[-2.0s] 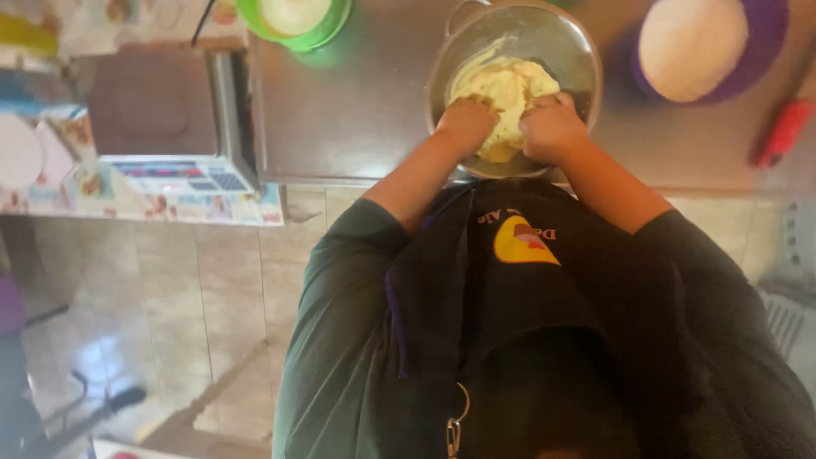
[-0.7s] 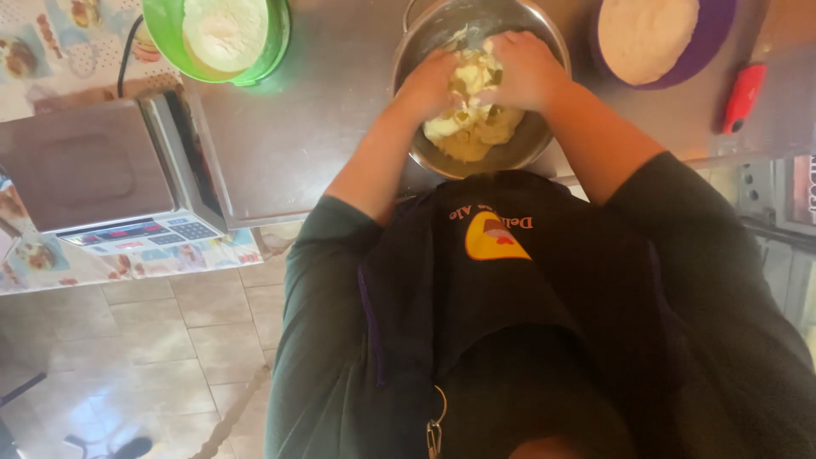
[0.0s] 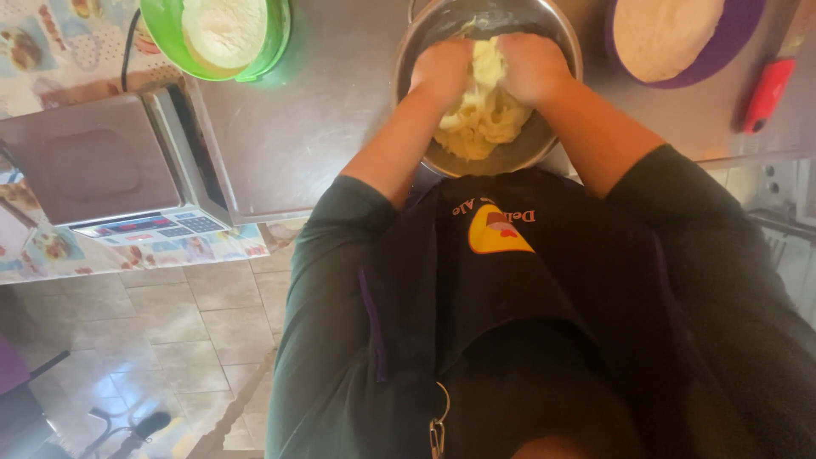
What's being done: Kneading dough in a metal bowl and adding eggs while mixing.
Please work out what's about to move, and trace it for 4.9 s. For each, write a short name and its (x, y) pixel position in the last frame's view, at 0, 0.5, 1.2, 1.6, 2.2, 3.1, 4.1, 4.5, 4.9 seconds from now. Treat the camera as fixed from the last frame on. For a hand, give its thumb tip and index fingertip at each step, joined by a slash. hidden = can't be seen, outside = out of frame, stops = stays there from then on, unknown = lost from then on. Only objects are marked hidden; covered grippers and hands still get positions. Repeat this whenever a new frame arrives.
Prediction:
yellow dough: (483, 102) (488, 95) (488, 90) (480, 76) (476, 69) (492, 73) (487, 90) stops
left hand: (461, 77)/(465, 66) (464, 75)/(470, 45) (471, 78)/(485, 20) (490, 114)/(477, 80) (505, 82)/(509, 72) (472, 93)/(477, 29) (464, 53)/(459, 52) (446, 114)/(446, 78) (460, 96)/(451, 69)
right hand: (510, 75)/(509, 58) (506, 87)/(508, 43) (523, 81)/(502, 37) (505, 113)/(501, 78) (500, 104)/(493, 84) (513, 107)/(513, 33) (514, 66)/(521, 49) (511, 112)/(522, 72) (508, 118)/(523, 87)

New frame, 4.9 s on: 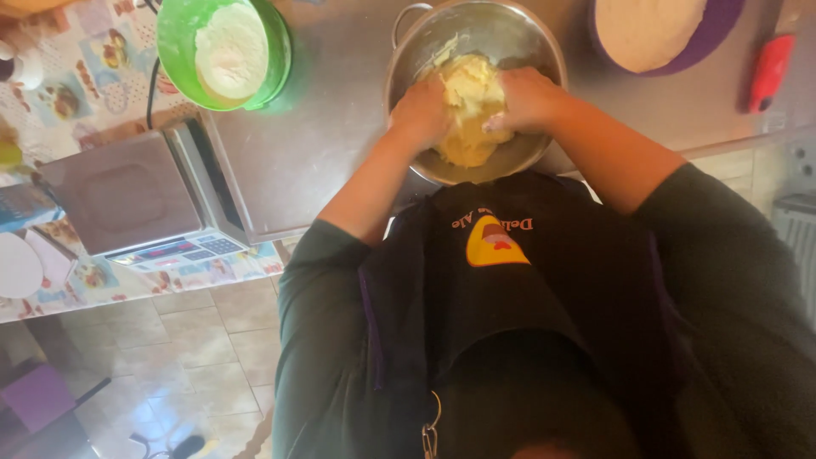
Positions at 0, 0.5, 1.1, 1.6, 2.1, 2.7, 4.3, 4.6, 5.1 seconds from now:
yellow dough: (469, 108) (461, 91) (469, 87) (452, 88) (456, 79) (452, 81) (375, 149) (375, 149) (462, 61)
left hand: (445, 111)/(436, 86) (468, 138)/(466, 83) (472, 119)/(462, 68) (451, 131)/(437, 99) (468, 128)/(449, 113) (447, 90)/(430, 90) (293, 300)/(299, 290) (310, 240)/(321, 229) (452, 102)/(432, 57)
right hand: (494, 129)/(507, 97) (497, 118)/(478, 84) (493, 105)/(481, 78) (493, 120)/(490, 85) (489, 119)/(491, 93) (485, 91)/(497, 81) (461, 97)/(456, 90) (454, 101)/(449, 89) (520, 16)/outside

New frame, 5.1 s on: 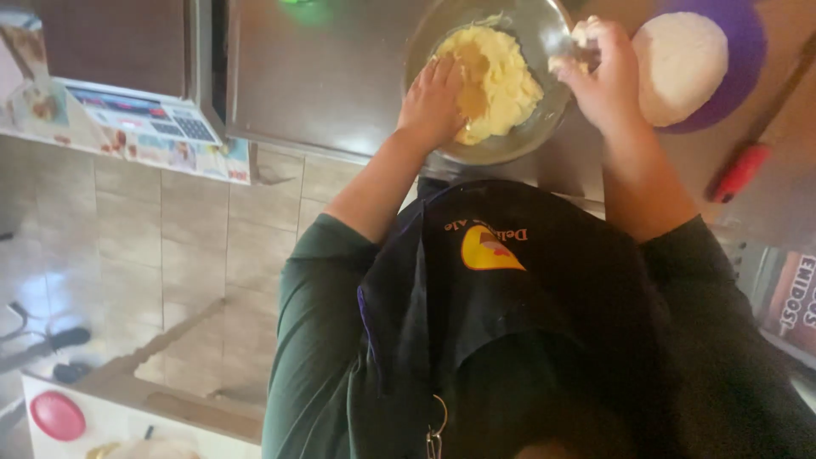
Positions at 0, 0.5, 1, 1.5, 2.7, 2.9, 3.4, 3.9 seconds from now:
yellow dough: (487, 84) (522, 91) (510, 89) (495, 103) (493, 116) (491, 128) (493, 144) (489, 137)
left hand: (461, 113)/(456, 62) (485, 81)/(490, 54) (459, 115)/(484, 71) (458, 118)/(497, 38) (478, 117)/(503, 63) (471, 123)/(475, 99) (461, 172)/(441, 155) (479, 142)/(462, 132)
right hand: (554, 63)/(581, 34) outside outside (521, 138)/(520, 45) (513, 138)/(517, 68) (513, 152)/(524, 127) (510, 170)/(521, 171) (497, 140)/(489, 141)

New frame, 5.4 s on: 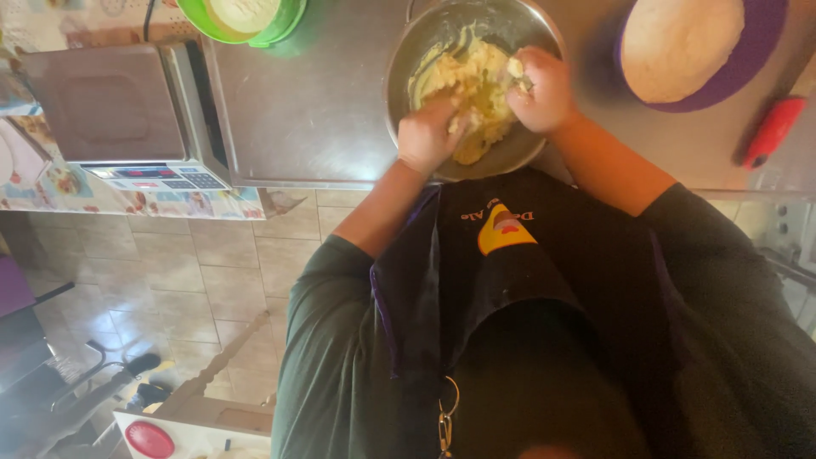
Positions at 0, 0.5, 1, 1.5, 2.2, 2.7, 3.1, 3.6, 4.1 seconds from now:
yellow dough: (474, 97) (470, 102) (478, 107) (483, 98) (482, 111) (481, 107) (483, 112) stops
left hand: (462, 109)/(466, 86) (477, 166)/(475, 127) (477, 154)/(470, 137) (467, 121)/(467, 54) (459, 74)/(461, 63) (456, 70)/(454, 67) (470, 92)/(478, 42) (435, 121)/(430, 118) (476, 147)/(464, 139)
right hand: (516, 88)/(507, 79) (514, 129)/(503, 115) (498, 123)/(502, 118) (498, 88)/(489, 47) (496, 65)/(493, 61) (495, 70)/(499, 68) (505, 83)/(494, 61) (519, 121)/(529, 122) (492, 145)/(507, 134)

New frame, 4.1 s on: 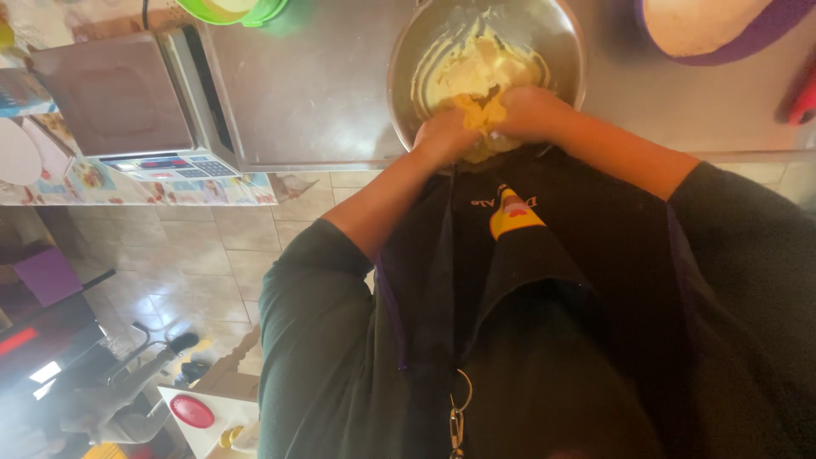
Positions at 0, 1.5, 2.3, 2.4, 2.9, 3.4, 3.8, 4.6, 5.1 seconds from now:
yellow dough: (485, 99) (484, 81) (482, 73) (482, 68) (487, 73) (488, 74) (485, 72) (485, 70) (489, 78)
left hand: (477, 133)/(466, 124) (485, 134)/(468, 119) (489, 136)/(479, 89) (488, 139)/(479, 89) (485, 131)/(473, 101) (478, 128)/(472, 106) (466, 120)/(468, 105) (466, 118)/(472, 87) (484, 100)/(477, 77)
right hand: (495, 130)/(512, 116) (518, 113)/(525, 113) (513, 130)/(488, 76) (513, 117)/(492, 77) (529, 99)/(499, 85) outside outside outside outside

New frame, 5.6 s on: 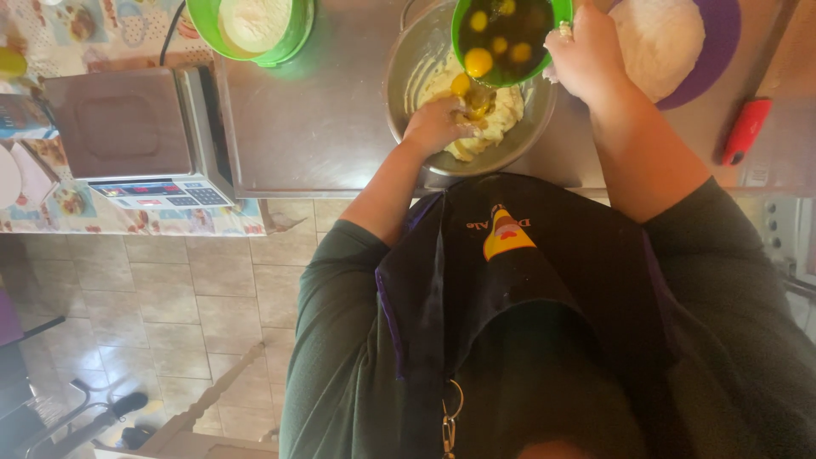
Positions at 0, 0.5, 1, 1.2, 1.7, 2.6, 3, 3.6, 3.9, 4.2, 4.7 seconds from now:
yellow dough: (477, 117) (474, 103) (469, 101) (470, 103) (473, 106) (477, 120) (481, 113) (485, 120) (473, 120) stops
metal mixing bowl: (471, 91) (471, 91) (471, 91) (471, 91) (470, 82) (489, 93) (483, 94) (485, 100) stops
green jug of eggs: (507, 38) (515, 14) outside outside hidden hidden hidden hidden hidden hidden hidden
left hand: (472, 134)/(462, 116) (473, 142)/(463, 119) (469, 141)/(460, 122) (468, 141)/(461, 122) (455, 98)/(433, 77) (483, 134)/(506, 96) (471, 103)/(488, 80) (471, 122)/(484, 88) (439, 162)/(450, 96) (453, 140)/(456, 85) (453, 104)/(464, 91)
right hand: (559, 41)/(553, 25) (559, 20)/(548, 16) outside outside (541, 18)/(548, 15) (531, 41)/(535, 35) (537, 38)/(539, 29) (532, 43)/(543, 9) (509, 141)/(479, 61) (497, 123)/(476, 69) (488, 104)/(488, 90)

